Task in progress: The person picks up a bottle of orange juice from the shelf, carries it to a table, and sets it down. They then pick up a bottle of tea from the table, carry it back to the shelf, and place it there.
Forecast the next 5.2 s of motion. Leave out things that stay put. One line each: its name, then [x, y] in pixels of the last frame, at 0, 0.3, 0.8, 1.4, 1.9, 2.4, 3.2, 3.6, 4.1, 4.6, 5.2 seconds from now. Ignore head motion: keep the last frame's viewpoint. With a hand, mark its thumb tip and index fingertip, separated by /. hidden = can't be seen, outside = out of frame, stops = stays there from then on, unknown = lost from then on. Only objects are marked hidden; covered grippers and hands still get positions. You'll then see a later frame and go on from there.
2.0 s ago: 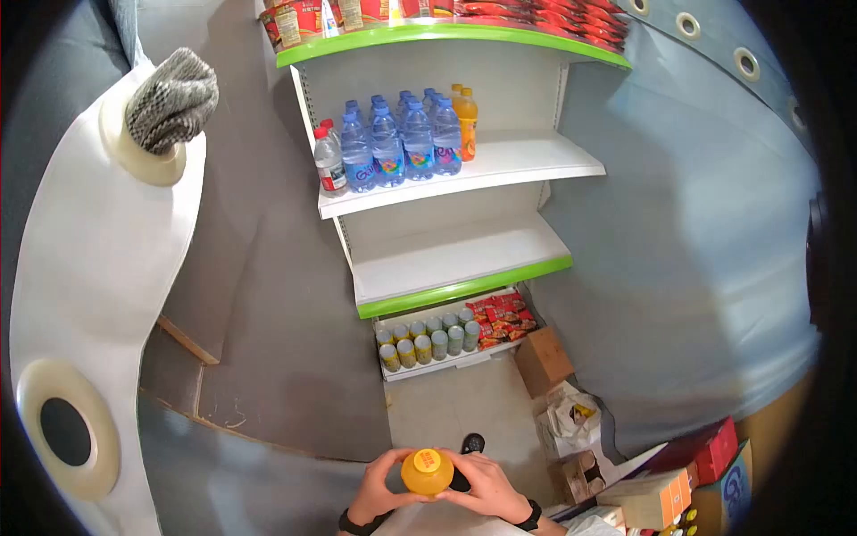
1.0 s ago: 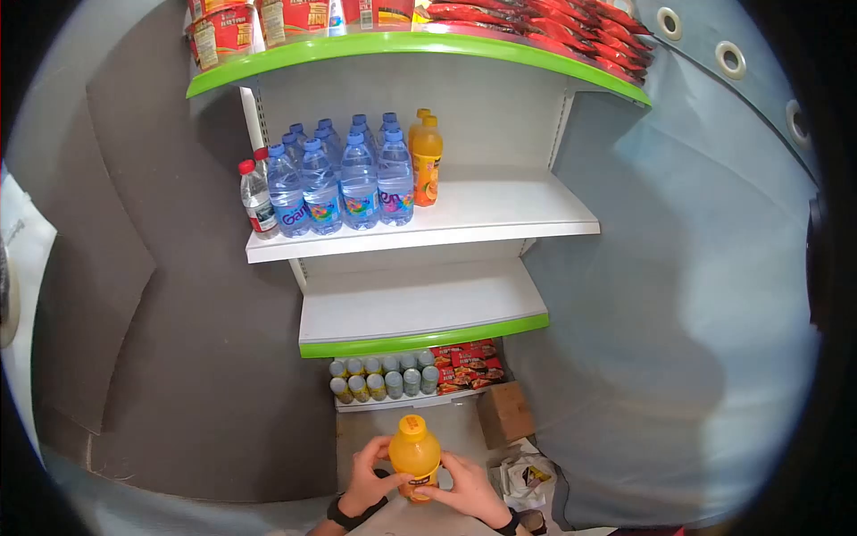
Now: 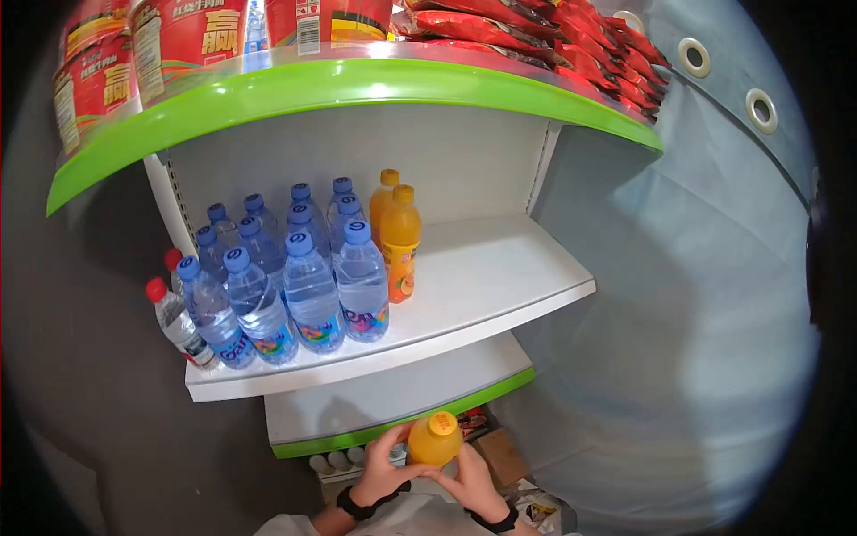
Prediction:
orange juice bottle with yellow cap: [435, 441] [449, 354] [415, 264] [407, 268] stops
left hand: [434, 461]/[417, 418] [423, 412]/[408, 351] [426, 383]/[409, 316] [450, 406]/[459, 369] [516, 469]/[535, 461] outside unknown
right hand: [421, 469]/[439, 439] [424, 385]/[446, 356] [404, 300]/[426, 270] [480, 377]/[494, 356] [525, 471]/[545, 461] outside unknown

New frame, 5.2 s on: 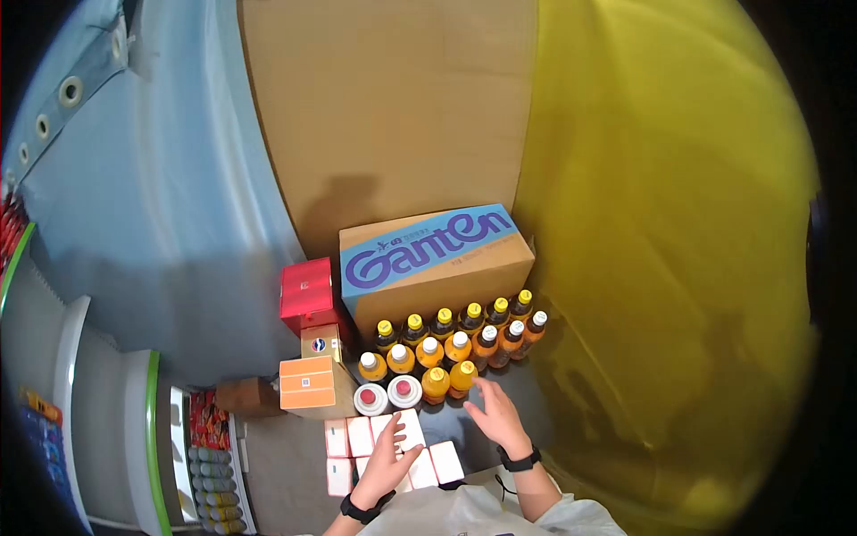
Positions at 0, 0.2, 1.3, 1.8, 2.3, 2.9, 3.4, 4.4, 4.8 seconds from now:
orange juice bottle with yellow cap: [462, 379] [461, 379] [485, 454] [404, 510] outside outside outside [153, 475] [143, 461]
left hand: [421, 444]/[395, 413] [449, 452]/[422, 425] [498, 470]/[473, 435] [406, 535]/[376, 503] outside outside outside [146, 486]/[143, 477] [137, 473]/[135, 462]
right hand: [467, 402]/[476, 377] [462, 383]/[472, 355] [492, 463]/[495, 429] [414, 534]/[400, 493] outside outside outside [155, 488]/[143, 468] [145, 472]/[140, 454]

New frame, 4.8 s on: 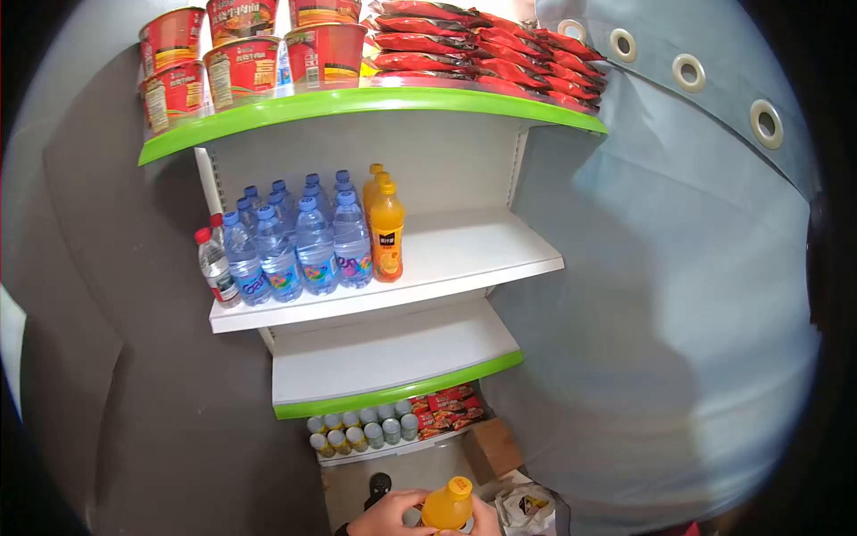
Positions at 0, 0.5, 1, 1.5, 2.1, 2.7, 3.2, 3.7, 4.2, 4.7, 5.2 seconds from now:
orange juice bottle with yellow cap: [447, 505] [417, 422] [387, 382] [410, 332] [433, 235] [421, 230] [412, 226] [409, 218] stops
left hand: [433, 522]/[437, 494] [405, 427]/[413, 407] [373, 395]/[383, 370] [399, 337]/[406, 297] [444, 280]/[415, 240] [443, 289]/[422, 255] [439, 267]/[413, 241] [404, 330]/[416, 308] [405, 381]/[427, 366] [471, 464]/[500, 455] outside
right hand: [439, 525]/[451, 490] [408, 439]/[427, 411] [377, 402]/[397, 381] [404, 341]/[418, 315] [423, 252]/[435, 233] [428, 261]/[432, 243] [419, 258]/[423, 239] [432, 314]/[432, 305] [429, 378]/[430, 369] [508, 465]/[510, 453] outside

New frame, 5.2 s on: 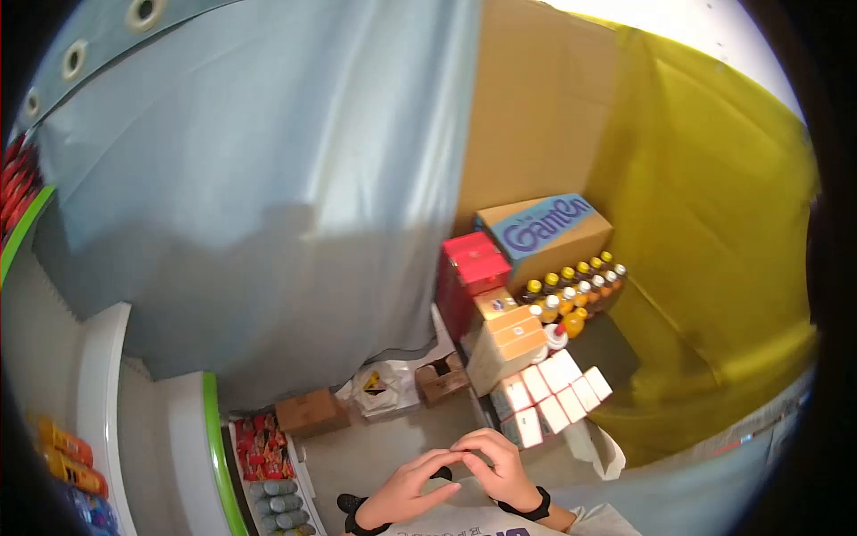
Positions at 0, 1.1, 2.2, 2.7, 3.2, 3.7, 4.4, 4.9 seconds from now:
orange juice bottle with yellow cap: [573, 323] [573, 323] [573, 323] [573, 323] [573, 323] [574, 324] [617, 348] [657, 338]
left hand: [458, 484]/[463, 451] [540, 475]/[560, 459] [685, 463]/[689, 450] [682, 401]/[680, 386] [640, 337]/[626, 318] [594, 341]/[580, 340] [633, 346]/[614, 346] [667, 345]/[646, 338]
right hand: [461, 452]/[459, 443] [559, 462]/[559, 462] [685, 454]/[684, 452] [684, 409]/[683, 406] [652, 345]/[653, 341] [578, 323]/[577, 305] [621, 341]/[618, 330] [675, 326]/[670, 313]

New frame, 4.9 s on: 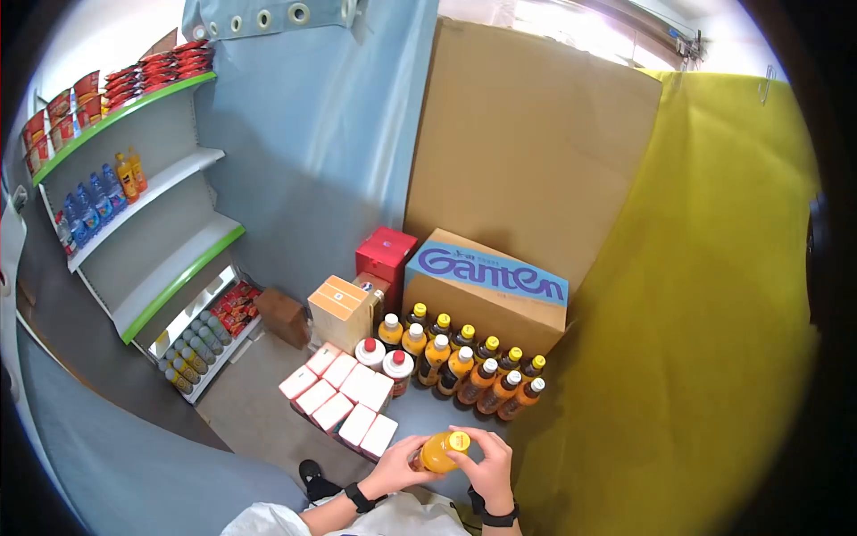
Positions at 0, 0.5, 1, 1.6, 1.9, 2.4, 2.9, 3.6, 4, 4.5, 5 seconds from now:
orange juice bottle with yellow cap: [441, 452] [328, 454] [211, 427] [166, 432] [146, 411] [144, 335] [172, 296] [165, 259] [145, 250] [135, 251] [141, 198]
left hand: [443, 473]/[434, 438] [324, 474]/[317, 441] [204, 442]/[203, 408] [162, 442]/[165, 420] [145, 424]/[144, 402] [143, 348]/[140, 331] [169, 308]/[173, 297] [159, 265]/[168, 256] [141, 257]/[148, 250] [134, 258]/[136, 257] [141, 202]/[136, 192]
right hand: [445, 448]/[456, 428] [324, 481]/[332, 446] [204, 437]/[207, 402] [155, 439]/[153, 407] [140, 418]/[134, 390] [141, 338]/[134, 318] [168, 299]/[168, 283] [167, 271]/[174, 257] [148, 263]/[155, 249] [138, 262]/[147, 254] [143, 215]/[147, 203]

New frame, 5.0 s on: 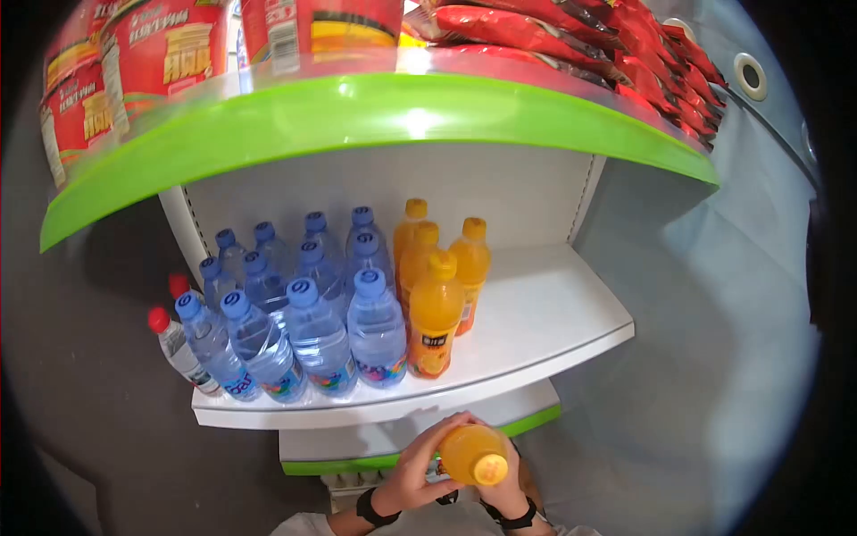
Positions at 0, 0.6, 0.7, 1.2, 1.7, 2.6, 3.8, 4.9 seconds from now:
orange juice bottle with yellow cap: [469, 456] [484, 304] [482, 303] [479, 301] [478, 307] [478, 307] hidden hidden
left hand: [467, 474]/[456, 415] [501, 413]/[468, 354] [504, 411]/[469, 352] [501, 413]/[472, 352] [467, 473]/[471, 423] outside unknown
right hand: [448, 468]/[470, 426] [474, 351]/[486, 315] [473, 353]/[488, 309] [469, 387]/[494, 336] [499, 440]/[513, 412] outside unknown

